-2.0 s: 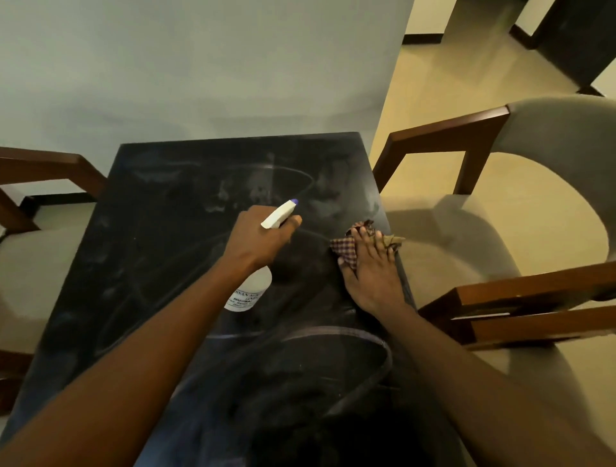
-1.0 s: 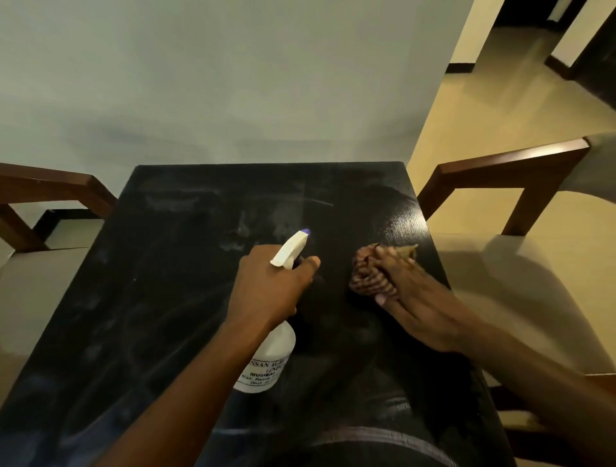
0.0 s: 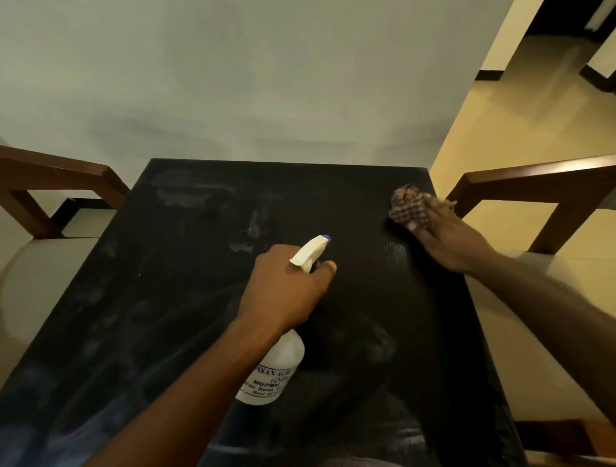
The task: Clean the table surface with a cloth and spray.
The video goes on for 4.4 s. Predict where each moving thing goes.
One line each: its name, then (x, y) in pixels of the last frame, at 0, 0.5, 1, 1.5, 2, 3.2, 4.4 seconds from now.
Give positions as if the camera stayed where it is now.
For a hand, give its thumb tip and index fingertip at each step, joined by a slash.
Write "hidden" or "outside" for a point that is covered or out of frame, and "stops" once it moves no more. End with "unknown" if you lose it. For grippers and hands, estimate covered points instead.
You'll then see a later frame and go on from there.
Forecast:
white spray bottle: (279, 361) (278, 361) (285, 383) (81, 411) (31, 371) (40, 362) (35, 358)
checkered cloth: (414, 206) (310, 186) (356, 298) (399, 319) (277, 237) (134, 225) (112, 190)
left hand: (332, 260)/(322, 269) (331, 259)/(317, 275) (338, 272)/(328, 296) (151, 284)/(145, 291) (86, 263)/(86, 256) (95, 252)/(93, 252) (93, 249)/(77, 247)
right hand: (409, 222)/(415, 199) (303, 205)/(309, 179) (343, 332)/(341, 284) (373, 339)/(402, 312) (252, 253)/(279, 230) (116, 265)/(131, 235) (98, 209)/(113, 184)

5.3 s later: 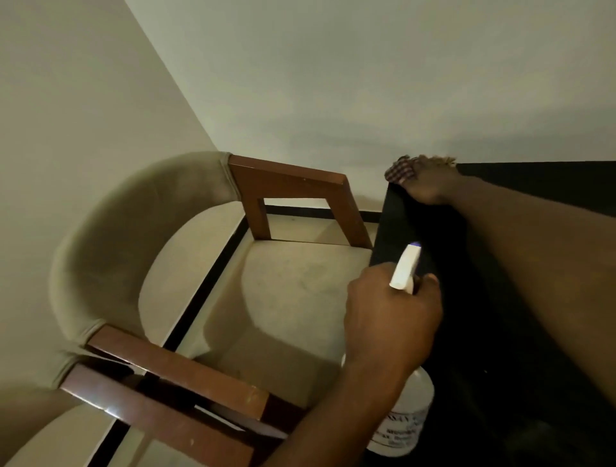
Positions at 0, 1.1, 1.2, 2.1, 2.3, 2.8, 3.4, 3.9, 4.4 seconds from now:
white spray bottle: (408, 403) (404, 422) (403, 426) outside outside outside outside outside outside
checkered cloth: (414, 168) (459, 251) (438, 278) (439, 348) outside outside outside (381, 327) outside
left hand: (430, 272)/(419, 285) (435, 287)/(433, 305) (432, 290)/(430, 299) outside outside outside outside outside outside
right hand: (400, 177)/(411, 159) (444, 280)/(444, 242) (414, 327)/(403, 279) (422, 388)/(430, 330) outside outside/(601, 455) outside (361, 364)/(373, 312) outside

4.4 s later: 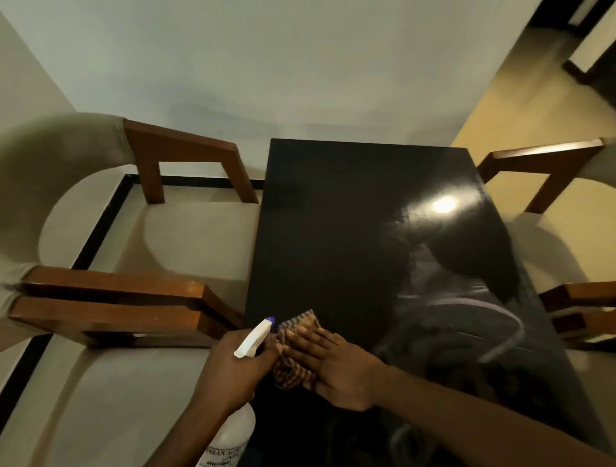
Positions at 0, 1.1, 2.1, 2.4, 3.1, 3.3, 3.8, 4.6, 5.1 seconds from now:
white spray bottle: (234, 430) (412, 437) (439, 429) (454, 437) (468, 443) (468, 440) (462, 460) outside outside
checkered cloth: (295, 349) (419, 315) (510, 356) (529, 296) (498, 316) (549, 379) (501, 318) (489, 340) (480, 407)
left hand: (276, 348)/(274, 354) (445, 354)/(422, 366) (471, 358)/(456, 366) (484, 366)/(471, 373) (492, 368)/(479, 376) (494, 366)/(483, 372) (487, 373)/(474, 383) (453, 419)/(449, 426) (406, 448)/outside
right hand: (307, 378)/(288, 342) (437, 346)/(417, 312) (528, 390)/(507, 349) (538, 318)/(533, 289) (509, 344)/(493, 309) (572, 418)/(548, 373) (506, 346)/(494, 311) (499, 372)/(482, 331) (523, 433)/(477, 410)

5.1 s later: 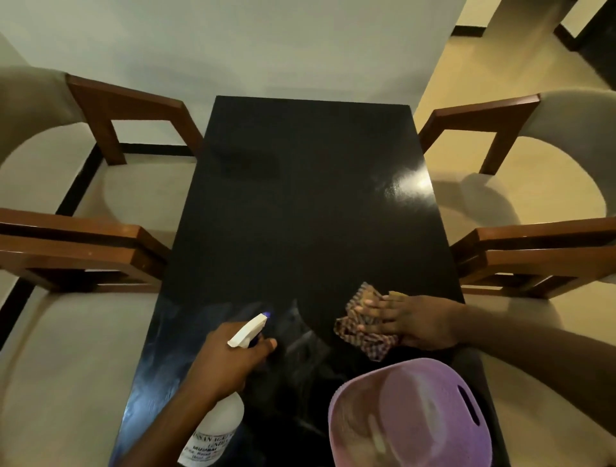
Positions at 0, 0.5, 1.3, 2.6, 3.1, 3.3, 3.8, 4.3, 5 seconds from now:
white spray bottle: (218, 423) (176, 450) outside outside outside outside outside outside outside
checkered cloth: (366, 322) (285, 273) (268, 284) (139, 370) (233, 356) (242, 312) outside (268, 346) outside
left hand: (272, 339)/(259, 354) (229, 354)/(215, 365) (166, 393)/(153, 408) outside outside outside outside outside outside
right hand: (398, 341)/(362, 324) (291, 300)/(284, 269) (265, 315)/(268, 276) (150, 403)/(132, 366) (235, 390)/(238, 343) (234, 341)/(244, 302) outside (249, 378)/(267, 332) outside/(220, 458)

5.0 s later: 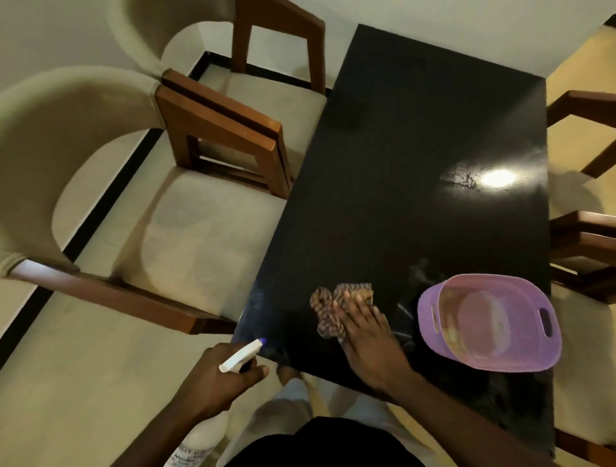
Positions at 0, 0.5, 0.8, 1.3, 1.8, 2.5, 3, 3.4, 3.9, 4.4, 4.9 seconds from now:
white spray bottle: (204, 435) (196, 450) (197, 443) (222, 419) (313, 384) (515, 340) (479, 339) (475, 336) (394, 329) (291, 336) (291, 333)
checkered cloth: (338, 307) (248, 319) (295, 365) (376, 384) (577, 355) (503, 323) (507, 330) (507, 330) (441, 315) (330, 315) (312, 299)
pink plastic basket: (490, 322) (490, 322) (490, 322) (490, 322) (490, 322) (490, 322) (514, 332) (505, 330) (425, 317) (311, 317) (305, 311)
left hand: (266, 367)/(249, 379) (252, 365)/(239, 379) (254, 358)/(239, 369) (262, 336)/(250, 351) (345, 302)/(339, 313) (564, 293)/(545, 286) (517, 334)/(489, 291) (464, 342)/(432, 300) (382, 344)/(358, 303) (282, 361)/(248, 317) (311, 346)/(265, 288)
right hand: (343, 334)/(337, 300) (261, 364)/(240, 329) (312, 392)/(288, 369) (389, 383)/(375, 389) (593, 344)/(578, 319) (508, 316)/(505, 301) (553, 320)/(554, 305) (550, 324)/(545, 313) (480, 300)/(472, 285) (363, 290)/(352, 283) (321, 322)/(315, 302)

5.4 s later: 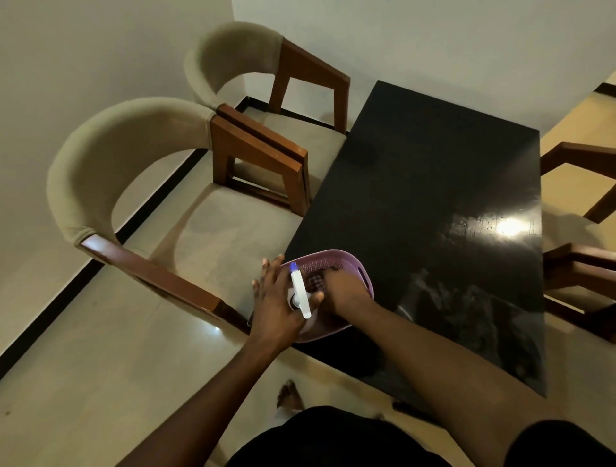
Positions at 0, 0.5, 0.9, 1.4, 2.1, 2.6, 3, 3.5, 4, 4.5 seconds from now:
white spray bottle: (301, 300) (352, 276) (458, 365) (442, 400) (453, 403) (430, 406) (417, 419) (386, 444) (388, 456) outside
checkered cloth: (319, 284) (396, 263) (546, 327) (534, 293) (529, 328) (452, 360) (515, 328) (403, 301) (481, 345) (400, 321)
left hand: (322, 292)/(292, 259) (385, 269)/(355, 240) (500, 328)/(502, 334) (501, 371)/(485, 377) (500, 362)/(492, 371) (464, 354)/(462, 364) (453, 363)/(452, 374) (415, 374)/(417, 389) (419, 389)/(418, 403) (419, 400)/(417, 414)
right hand: (326, 294)/(324, 281) (419, 277)/(398, 263) (566, 317)/(552, 315) (527, 302)/(521, 284) (528, 357)/(523, 324) (461, 401)/(439, 359) (514, 359)/(508, 324) (404, 338)/(390, 303) (493, 380)/(475, 342) (403, 361)/(389, 321)

